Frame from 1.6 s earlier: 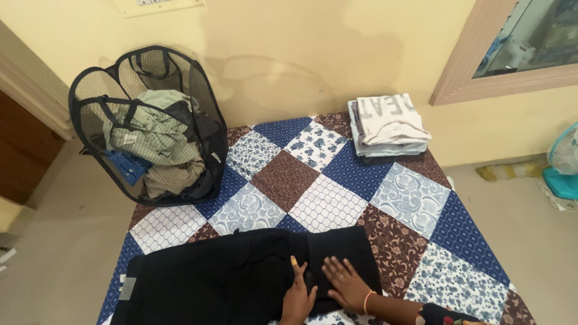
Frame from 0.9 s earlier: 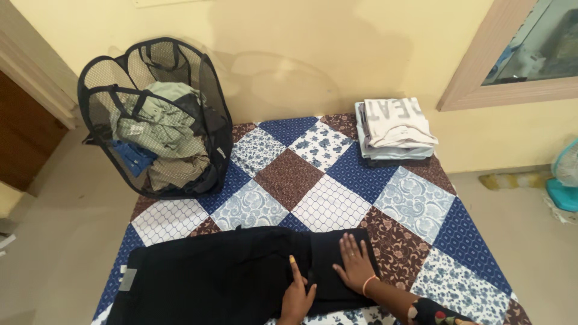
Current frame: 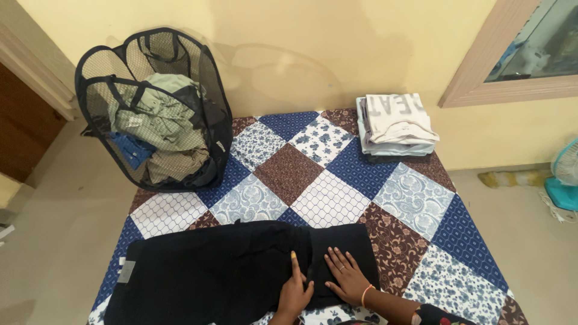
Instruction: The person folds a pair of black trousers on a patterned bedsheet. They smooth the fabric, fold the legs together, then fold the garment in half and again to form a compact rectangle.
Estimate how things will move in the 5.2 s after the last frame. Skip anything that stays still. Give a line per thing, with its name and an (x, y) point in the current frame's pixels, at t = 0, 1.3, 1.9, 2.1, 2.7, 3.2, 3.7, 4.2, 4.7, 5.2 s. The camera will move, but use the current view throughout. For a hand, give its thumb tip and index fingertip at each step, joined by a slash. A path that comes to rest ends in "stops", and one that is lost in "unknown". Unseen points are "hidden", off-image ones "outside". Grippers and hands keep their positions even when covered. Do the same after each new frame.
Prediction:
black trousers: (242, 271) (242, 271) (242, 271) (242, 271) (242, 271) (242, 271) (242, 271) (242, 271) (229, 269) (212, 275)
left hand: (312, 284)/(290, 254) (312, 282)/(291, 253) (312, 283)/(291, 252) (313, 283)/(290, 253) (313, 282)/(292, 252) (314, 283)/(293, 253) (314, 282)/(294, 251) (318, 270)/(289, 243) (318, 253)/(289, 227) (248, 246)/(214, 218)
right hand: (326, 283)/(328, 255) (327, 281)/(328, 253) (327, 281)/(328, 254) (327, 281)/(328, 254) (329, 282)/(329, 255) (331, 283)/(330, 257) (332, 283)/(330, 257) (332, 281)/(328, 258) (364, 246)/(366, 234) (358, 245)/(365, 233)

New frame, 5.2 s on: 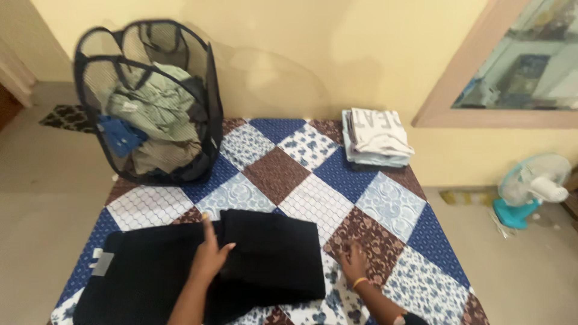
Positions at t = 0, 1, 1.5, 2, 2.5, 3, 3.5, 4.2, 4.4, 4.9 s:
black trousers: (203, 266) (196, 266) (190, 262) (205, 255) (308, 259) (295, 258) (300, 263) stops
left hand: (233, 244)/(201, 215) (120, 278)/(62, 271) (131, 276)/(67, 280) (147, 258)/(80, 264) (234, 263)/(191, 239) (245, 260)/(211, 234) (243, 252)/(206, 238) (239, 251)/(199, 242) (238, 257)/(201, 241) (235, 255)/(200, 240)
right hand: (339, 248)/(345, 238) (305, 258)/(311, 246) (263, 259)/(270, 258) (271, 254)/(268, 246) (369, 256)/(369, 247) (356, 259)/(373, 231) (340, 236)/(347, 234) (345, 245)/(352, 237) (348, 246)/(354, 234) (343, 240)/(355, 233)

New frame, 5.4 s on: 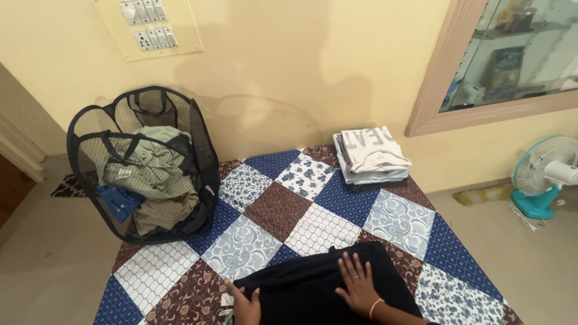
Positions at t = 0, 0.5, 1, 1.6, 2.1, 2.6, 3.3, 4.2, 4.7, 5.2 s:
black trousers: (325, 289) (326, 290) (326, 290) (325, 289) (328, 291) (323, 301) (321, 302) (324, 305) stops
left hand: (258, 288)/(223, 278) (258, 291)/(227, 281) (313, 317)/(282, 287) (276, 307)/(245, 290) (310, 310)/(287, 284) (307, 321)/(279, 297) (277, 312)/(242, 301) (316, 304)/(297, 272) outside/(257, 300) outside/(252, 302)
right hand: (336, 287)/(338, 260) (315, 318)/(305, 295) (321, 306)/(319, 276) (361, 282)/(375, 255) (318, 324)/(318, 290) (357, 310)/(358, 281) (383, 295)/(394, 269) (345, 279)/(348, 253) (383, 274)/(398, 265) (388, 276)/(400, 275)

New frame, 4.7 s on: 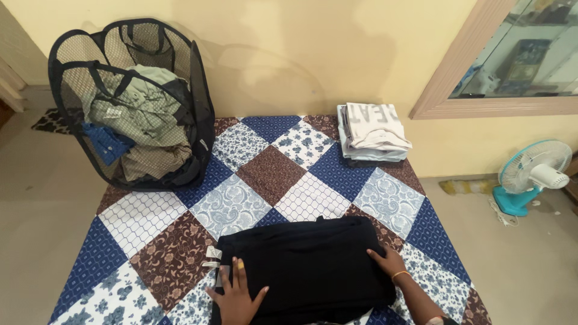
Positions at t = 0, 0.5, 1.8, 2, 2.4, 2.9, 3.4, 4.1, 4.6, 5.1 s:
black trousers: (303, 269) (303, 272) (306, 268) (306, 269) (306, 269) (296, 249) (300, 252) (295, 254) (292, 256) (287, 266)
left hand: (266, 286)/(239, 259) (265, 287)/(234, 260) (250, 273)/(197, 266) (248, 277)/(197, 271) (245, 272)/(200, 256) (254, 212)/(236, 176) (288, 208)/(286, 179) (285, 301)/(245, 288) (289, 308)/(247, 291) outside/(222, 310)
right hand: (364, 248)/(379, 242) (368, 251)/(379, 251) (369, 247)/(373, 248) (371, 248)/(372, 247) (375, 255)/(371, 249) (362, 304)/(365, 292) outside (345, 275)/(358, 266) (341, 291)/(341, 279) (334, 309)/(344, 290)

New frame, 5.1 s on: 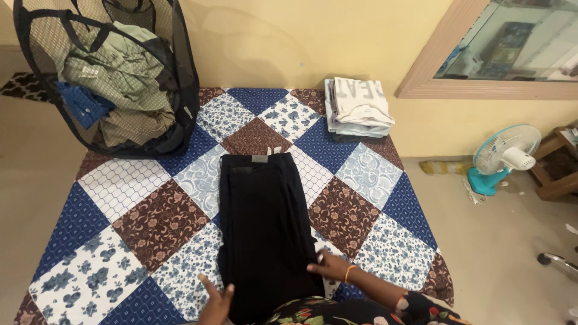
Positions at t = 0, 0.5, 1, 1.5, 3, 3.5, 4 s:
black trousers: (267, 230) (270, 229) (271, 227) (269, 225) (268, 191) (266, 171) (263, 178)
left hand: (233, 283)/(203, 269) (224, 250)/(240, 219) (227, 256)/(229, 224) (231, 271)/(236, 230) (231, 214)/(227, 203) (232, 169)/(202, 170) (225, 205)/(201, 193)
right hand: (310, 268)/(319, 253) (319, 228)/(292, 216) (318, 263)/(294, 233) (317, 263)/(295, 244) (311, 194)/(305, 195) (301, 155)/(304, 156) (298, 181)/(305, 188)

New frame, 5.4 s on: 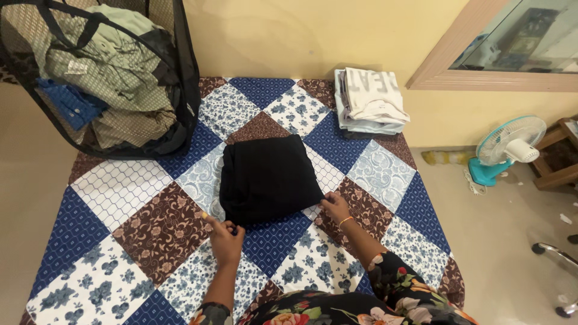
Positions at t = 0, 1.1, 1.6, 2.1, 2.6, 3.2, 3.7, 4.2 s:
black trousers: (269, 180) (269, 179) (282, 220) (287, 233) stops
left hand: (238, 227)/(201, 214) (241, 209)/(205, 207) (251, 257)/(206, 245) (231, 239)/(203, 225) (248, 218)/(220, 201) (241, 216)/(218, 202) (237, 209)/(214, 196) (245, 200)/(222, 178)
right hand: (319, 199)/(319, 199) (305, 189)/(304, 187) (321, 234)/(319, 231) (327, 231)/(338, 222) outside outside (301, 177)/(298, 171) (309, 188)/(318, 182)

